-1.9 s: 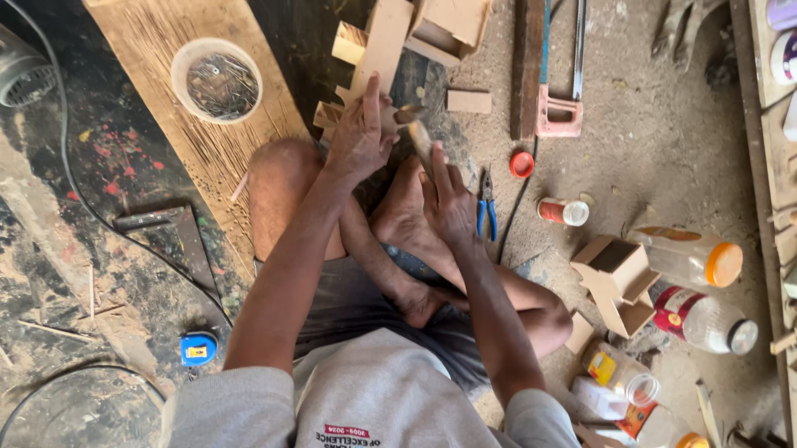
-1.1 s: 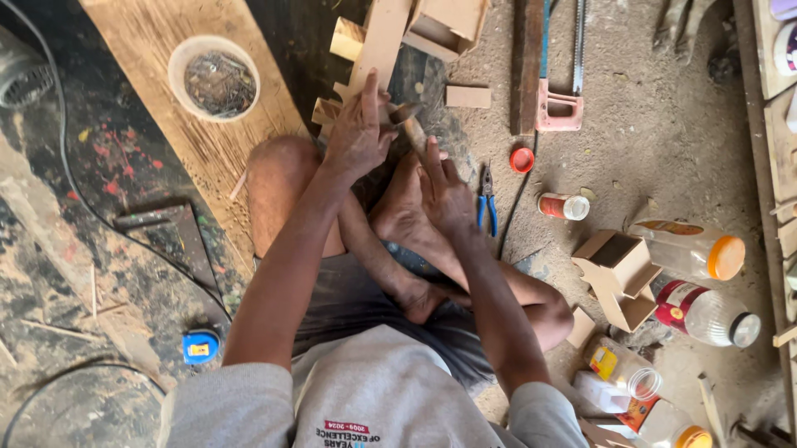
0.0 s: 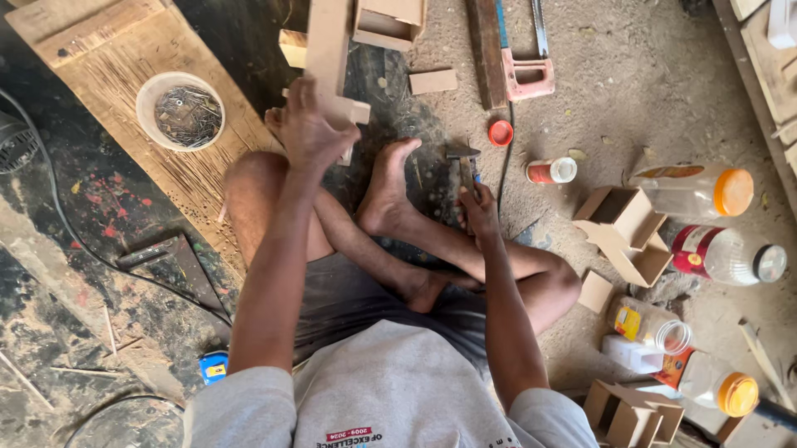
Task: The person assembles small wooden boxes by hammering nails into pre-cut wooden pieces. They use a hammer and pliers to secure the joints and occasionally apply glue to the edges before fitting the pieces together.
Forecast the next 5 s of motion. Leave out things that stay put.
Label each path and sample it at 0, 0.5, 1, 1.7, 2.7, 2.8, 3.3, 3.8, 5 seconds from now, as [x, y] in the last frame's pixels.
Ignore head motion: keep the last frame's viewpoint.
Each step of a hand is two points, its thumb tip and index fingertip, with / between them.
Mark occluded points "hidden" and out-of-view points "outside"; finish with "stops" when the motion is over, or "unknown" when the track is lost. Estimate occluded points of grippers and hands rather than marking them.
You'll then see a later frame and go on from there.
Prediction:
wooden-handled hammer: [467, 177] [464, 179] [463, 175] [457, 153] [427, 103] [418, 107] [422, 103] [447, 169] [438, 192]
partly assembled wooden box: [326, 77] [341, 93] [349, 106] [348, 112] [345, 109] [346, 110] [347, 107] [356, 100] [339, 79]
left hand: [348, 124]/[312, 75] [326, 116]/[309, 89] [311, 93]/[313, 100] [303, 91]/[316, 109] [306, 91]/[316, 105] [306, 92]/[317, 107] [303, 90]/[316, 105] [306, 75]/[313, 95] [338, 187]/[360, 182]
right hand: [462, 190]/[466, 183] [460, 192]/[457, 195] [459, 190]/[456, 196] [456, 181]/[466, 158] [432, 141]/[442, 104] [426, 149]/[435, 110] [436, 143]/[440, 108] [452, 176]/[451, 186] [361, 146]/[361, 69]

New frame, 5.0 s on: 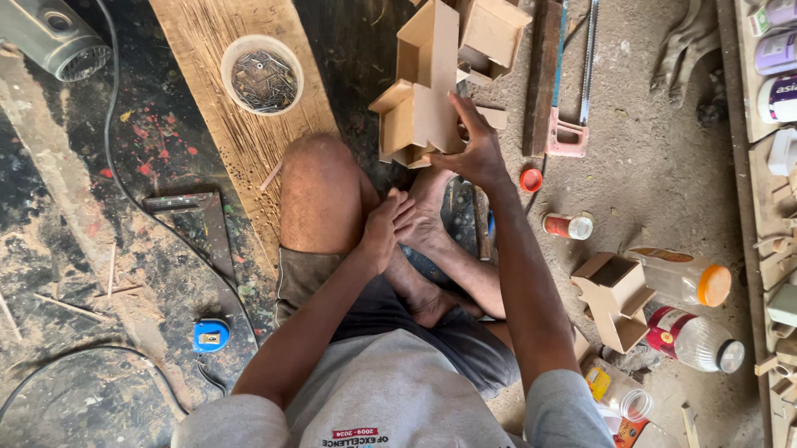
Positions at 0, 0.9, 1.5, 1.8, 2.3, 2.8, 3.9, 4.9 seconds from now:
wooden-handled hammer: [482, 221] [482, 198] [479, 205] [478, 206] [480, 207] [481, 209] [480, 208] [491, 241]
partly assembled wooden box: [421, 95] [407, 112] stops
left hand: [392, 192]/[406, 193] [295, 107]/[299, 96] [279, 101]/[267, 77] [274, 89]/[266, 83] [273, 86]/[275, 77] [278, 90]/[265, 86] [275, 87]/[283, 85] [392, 148]/[403, 150]
right hand: [430, 161]/[455, 93] [478, 201]/[510, 185] [468, 225]/[483, 217] [468, 224]/[482, 218] [470, 226]/[480, 220] [470, 227]/[481, 221] [469, 228]/[483, 219] [479, 263]/[476, 266]

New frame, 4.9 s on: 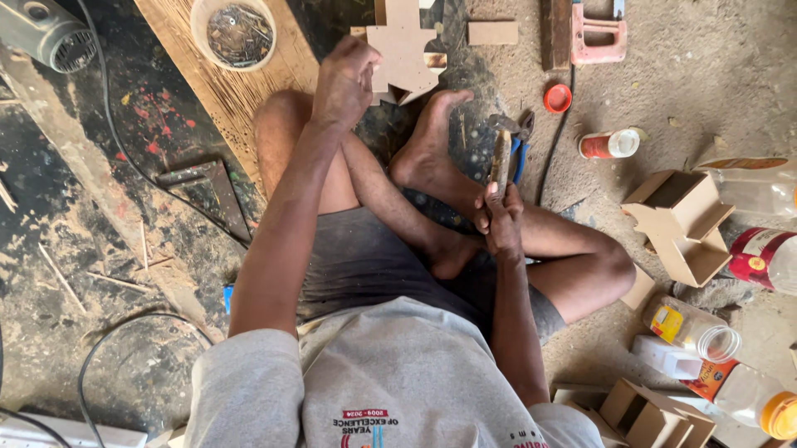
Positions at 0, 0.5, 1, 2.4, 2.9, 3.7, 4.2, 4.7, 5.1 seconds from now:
wooden-handled hammer: [501, 154] [487, 154] [487, 154] [407, 65] [405, 70] [414, 62] [401, 73] [410, 76] [410, 71]
left hand: [368, 63]/[380, 62] [373, 58]/[375, 47] [372, 58]/[374, 47] [373, 63]/[366, 44] [368, 59]/[363, 40] [370, 60]/[363, 39] [369, 63]/[363, 40] [371, 51]/[351, 31] [376, 59]/[353, 45]
right hand: [492, 184]/[489, 188] [479, 183]/[478, 183] [484, 181]/[479, 184] [414, 115]/[426, 75] [416, 117]/[424, 77] [415, 113]/[430, 72] [412, 118]/[426, 79] [418, 123]/[433, 84] [414, 118]/[427, 81]

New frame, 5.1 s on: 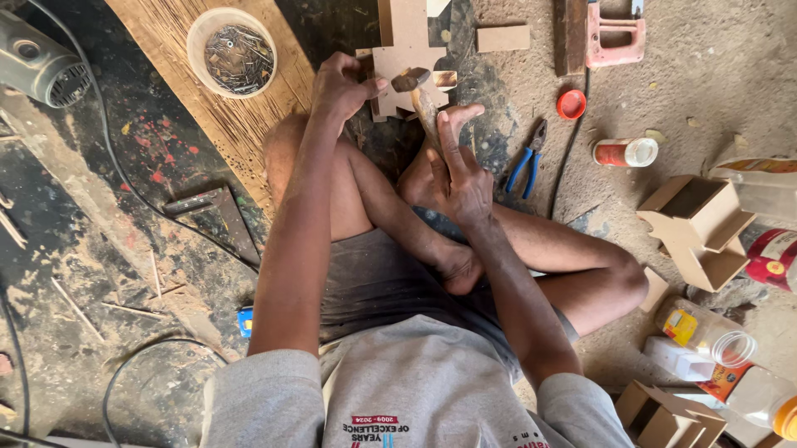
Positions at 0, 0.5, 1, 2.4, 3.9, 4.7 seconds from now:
wooden-handled hammer: [423, 108] [412, 109] [431, 110] [418, 110] [427, 112] [506, 166]
partly assembled wooden box: [405, 57] [405, 57] [405, 57] [407, 53] [405, 38] [405, 42]
left hand: [386, 86]/[361, 71] [385, 84]/[374, 78] [382, 102]/[343, 31] [370, 107]/[373, 38] [375, 112]/[377, 39] [249, 58]/[245, 45]
right hand: [429, 155]/[442, 119] [428, 155]/[438, 118] [439, 154]/[455, 118] [428, 153]/[438, 118] [438, 158]/[452, 120] [494, 198]/[523, 173]

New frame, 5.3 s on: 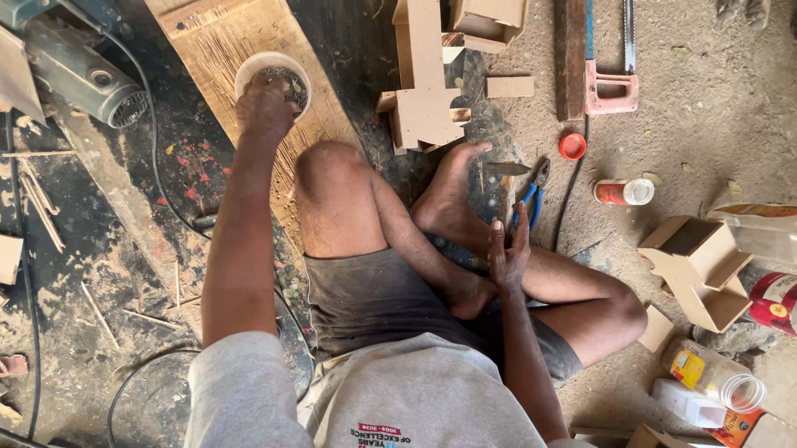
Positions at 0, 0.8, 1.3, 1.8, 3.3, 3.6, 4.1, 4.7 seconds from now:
wooden-handled hammer: [507, 197] [507, 194] [506, 194] [504, 193] [506, 194] [506, 195] [507, 193] [447, 126]
left hand: [292, 101]/[286, 88] [292, 111]/[284, 94] [286, 94]/[290, 91] [328, 85]/[341, 82] [406, 102]/[403, 88] stops
right hand: [497, 222]/[523, 202] [498, 220]/[519, 201] [497, 220]/[517, 202] [496, 220]/[518, 202] [497, 220]/[516, 202] [497, 221]/[515, 203] [498, 222]/[518, 202] [453, 167]/[470, 133]

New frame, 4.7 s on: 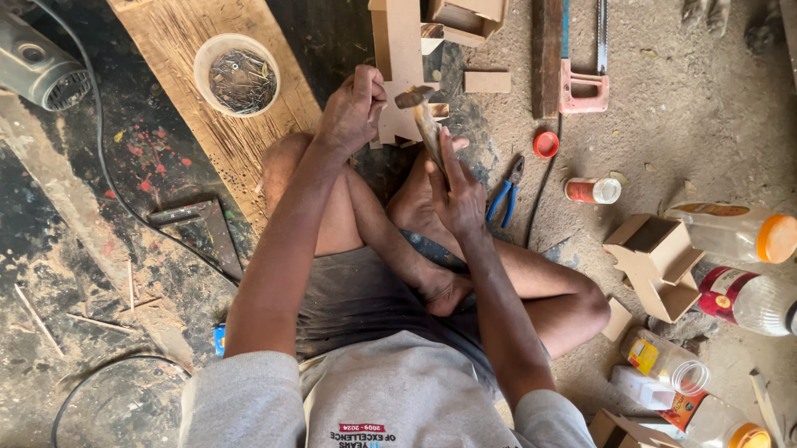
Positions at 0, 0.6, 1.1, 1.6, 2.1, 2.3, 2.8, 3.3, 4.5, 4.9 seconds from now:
wooden-handled hammer: [426, 124] [420, 114] [413, 114] [411, 118] [413, 120] [416, 121] [418, 120] [404, 123] [423, 122] [418, 120]
left hand: [382, 102]/[376, 82] [379, 104]/[374, 81] [378, 98]/[372, 80] [374, 101]/[372, 80] [375, 105]/[370, 84] [378, 106]/[373, 82] [384, 128]/[376, 82] [388, 127]/[371, 82] [384, 123]/[337, 82] [386, 120]/[344, 84]
right hand: [431, 167]/[449, 133] [422, 156]/[436, 121] [422, 158]/[434, 123] [422, 158]/[435, 123] [419, 162]/[432, 127] [423, 165]/[438, 130] [424, 161]/[440, 127] [414, 163]/[427, 130] [425, 164]/[442, 130] [424, 161]/[438, 128]

